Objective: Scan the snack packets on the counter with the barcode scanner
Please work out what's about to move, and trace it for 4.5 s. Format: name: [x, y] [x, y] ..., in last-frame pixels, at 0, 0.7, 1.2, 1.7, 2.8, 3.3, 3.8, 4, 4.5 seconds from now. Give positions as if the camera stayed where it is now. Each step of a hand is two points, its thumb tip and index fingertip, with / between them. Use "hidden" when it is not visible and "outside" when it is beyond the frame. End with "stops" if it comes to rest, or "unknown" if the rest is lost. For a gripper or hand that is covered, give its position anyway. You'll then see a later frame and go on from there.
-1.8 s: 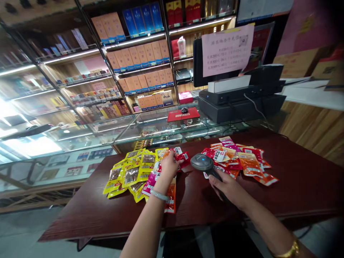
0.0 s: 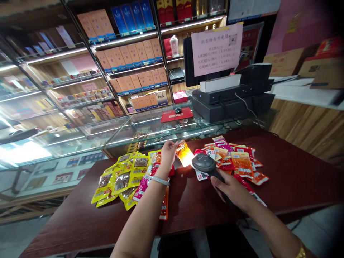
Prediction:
gray handheld barcode scanner: [206, 166] [193, 171] [188, 172] [195, 165] [199, 165] [195, 170] [199, 169] stops
orange snack packet: [184, 153] [195, 145] stops
red snack packet: hidden hidden [153, 168] [157, 164] [184, 157] stops
red snack packet: hidden [169, 171] [169, 171] [169, 171] hidden [171, 173] [175, 155] [175, 158] [184, 174]
left hand: [178, 142]/[174, 146] [164, 170]/[157, 165] [159, 167]/[153, 160] [159, 153]/[162, 154] [178, 169]/[175, 158] [174, 176]/[169, 165] [168, 147]/[166, 149] [169, 150]/[168, 152] [177, 162]/[177, 161]
right hand: [210, 177]/[211, 180] [197, 182]/[198, 184] [191, 184]/[194, 188] [199, 177]/[201, 182] [202, 177]/[206, 183] [199, 182]/[198, 182] [202, 181]/[200, 181] [203, 181]/[201, 180] [203, 183]/[203, 185]

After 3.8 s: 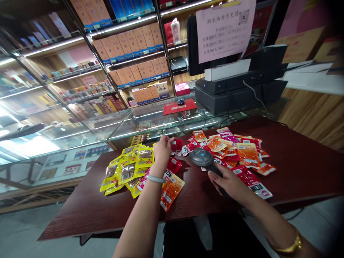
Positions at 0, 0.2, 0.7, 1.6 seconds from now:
red snack packet: [179, 146] [179, 149] [188, 164] hidden
left hand: [172, 138]/[169, 140] [173, 142]/[172, 143] [181, 153]/[181, 152] [175, 161]/[171, 157]

